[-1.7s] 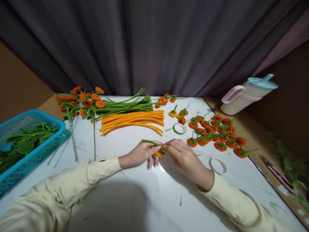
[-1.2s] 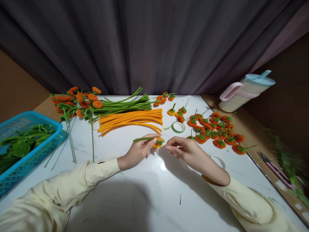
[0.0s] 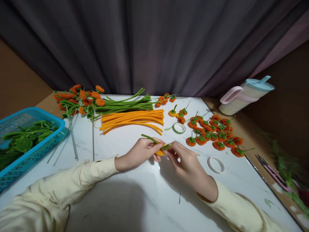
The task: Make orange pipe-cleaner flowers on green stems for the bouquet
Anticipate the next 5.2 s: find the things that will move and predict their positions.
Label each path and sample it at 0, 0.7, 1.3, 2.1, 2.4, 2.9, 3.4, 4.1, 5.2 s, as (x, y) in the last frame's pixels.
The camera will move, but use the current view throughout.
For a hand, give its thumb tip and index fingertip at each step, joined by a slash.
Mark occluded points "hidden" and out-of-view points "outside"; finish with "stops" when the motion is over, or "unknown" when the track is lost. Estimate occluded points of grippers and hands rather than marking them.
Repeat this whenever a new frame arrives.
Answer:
orange pipe-cleaner flower with green stem: (160, 151) (160, 154) (161, 151) (162, 144) (164, 140) (162, 148) (165, 156) (164, 152) (162, 148)
left hand: (164, 145)/(166, 148) (163, 150)/(166, 157) (165, 144)/(169, 144) (161, 147)/(169, 140) (166, 147)/(171, 136) (163, 147)/(168, 145) (164, 153)/(167, 150) (162, 147)/(165, 146) (162, 144)/(164, 142)
right hand: (169, 151)/(165, 154) (173, 158)/(165, 160) (183, 155)/(170, 154) (175, 149)/(169, 155) (169, 147)/(169, 152) (175, 143)/(169, 142) (172, 147)/(166, 152) (164, 158)/(163, 151) (171, 149)/(168, 151)

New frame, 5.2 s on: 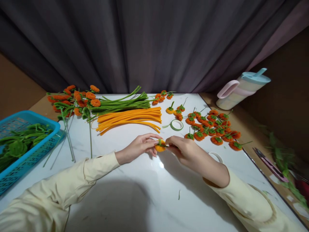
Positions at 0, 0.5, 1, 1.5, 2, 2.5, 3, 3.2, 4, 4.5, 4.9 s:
orange pipe-cleaner flower with green stem: (160, 146) (161, 153) (161, 152) (160, 150) (160, 144) (157, 137) (153, 135) (153, 135) (153, 137) (155, 137) (155, 139)
thin wooden stick: hidden hidden hidden hidden hidden (172, 147) (168, 144) (168, 144) (175, 159) (168, 149) (163, 146)
left hand: (160, 142)/(162, 140) (163, 149)/(162, 148) (162, 147)/(164, 147) (160, 146)/(162, 145) (159, 142)/(159, 142) (156, 140)/(158, 133) (153, 140)/(154, 134) (153, 140)/(154, 135) (154, 142)/(156, 133) (155, 142)/(156, 133) (155, 143)/(158, 137)
right hand: (169, 147)/(166, 148) (164, 147)/(164, 153) (172, 155)/(166, 154) (167, 156)/(167, 154) unknown

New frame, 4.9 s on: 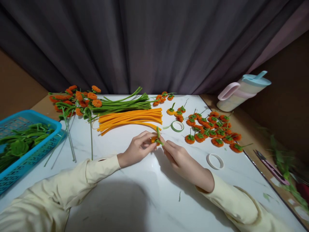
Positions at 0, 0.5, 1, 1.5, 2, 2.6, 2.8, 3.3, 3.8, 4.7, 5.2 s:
orange pipe-cleaner flower with green stem: (156, 140) (157, 141) (159, 140) (159, 139) (158, 138) (157, 138) (157, 138) (157, 134) (156, 136) (162, 153) (162, 151)
thin wooden stick: (164, 147) hidden hidden hidden (168, 148) (168, 147) (168, 147) (182, 165) (163, 143) (159, 142) (159, 142)
left hand: (156, 144)/(159, 137) (155, 136)/(157, 133) (157, 142)/(163, 134) (156, 141)/(162, 137) (158, 141)/(163, 138) (159, 143)/(162, 144) (159, 142)/(163, 139) (157, 137)/(159, 141) (153, 134)/(154, 136) (155, 146)/(159, 156) (160, 151)/(161, 156)
right hand: (167, 152)/(154, 137) (174, 156)/(156, 137) (174, 156)/(156, 135) (171, 151)/(155, 134) (165, 146)/(155, 139) (167, 148)/(160, 152) (167, 146)/(157, 142) (166, 145)/(165, 129) (168, 144)/(165, 145) (171, 149)/(163, 151) (169, 149)/(163, 151)

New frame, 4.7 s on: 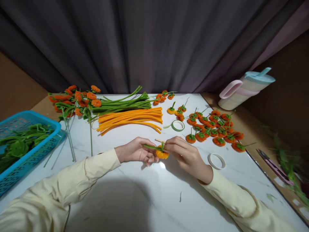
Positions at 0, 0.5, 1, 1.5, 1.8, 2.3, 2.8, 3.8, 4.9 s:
orange pipe-cleaner flower with green stem: (162, 153) (163, 151) (164, 149) (164, 147) (163, 148) (162, 148) (163, 150) (163, 151) (164, 153)
left hand: (155, 146)/(159, 156) (160, 151)/(162, 156) (162, 150)/(165, 148) (158, 140)/(169, 151) (161, 144)/(168, 147) (162, 146)/(167, 137) (161, 146)/(167, 145) (160, 148)/(166, 149) (164, 150)/(170, 147)
right hand: (171, 149)/(163, 151) (170, 149)/(163, 151) (171, 147)/(168, 150) (172, 144)/(169, 147) (168, 144)/(166, 144) (167, 145)/(163, 145) (167, 146)/(163, 148) (168, 144)/(166, 147) (173, 153)/(169, 155)

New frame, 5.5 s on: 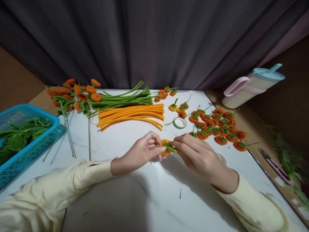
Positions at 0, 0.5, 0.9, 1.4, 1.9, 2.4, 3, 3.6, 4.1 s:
orange pipe-cleaner flower with green stem: (167, 148) (169, 149) (168, 154) (170, 150) (168, 153) (166, 157) (168, 153) (167, 152) (167, 148)
left hand: (167, 147)/(159, 145) (166, 145)/(168, 144) (168, 147)/(171, 158) (167, 151)/(175, 153) (166, 149)/(170, 152) (164, 151)/(168, 158) (169, 152)/(172, 147) (166, 152)/(169, 148) (164, 151)/(167, 148)
right hand: (178, 148)/(170, 147) (179, 147)/(172, 147) (181, 150)/(171, 154) (186, 152)/(172, 150) (185, 157)/(171, 152) (180, 161)/(174, 158) (182, 162)/(176, 160) (191, 160)/(177, 163) (175, 149)/(175, 158)

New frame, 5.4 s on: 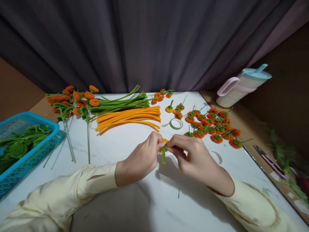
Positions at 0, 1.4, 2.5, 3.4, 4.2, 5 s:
orange pipe-cleaner flower with green stem: (163, 146) (161, 148) (166, 144) (165, 137) (168, 158) (166, 154)
left hand: (159, 145)/(163, 146) (163, 139)/(161, 143) (165, 142)/(164, 141) (165, 140)/(163, 135) (164, 157)/(171, 154) (165, 152)/(163, 154)
right hand: (174, 149)/(169, 156) (172, 149)/(169, 148) (175, 147)/(168, 140) (178, 137)/(168, 131) (171, 159)/(167, 154) (166, 159)/(164, 151)

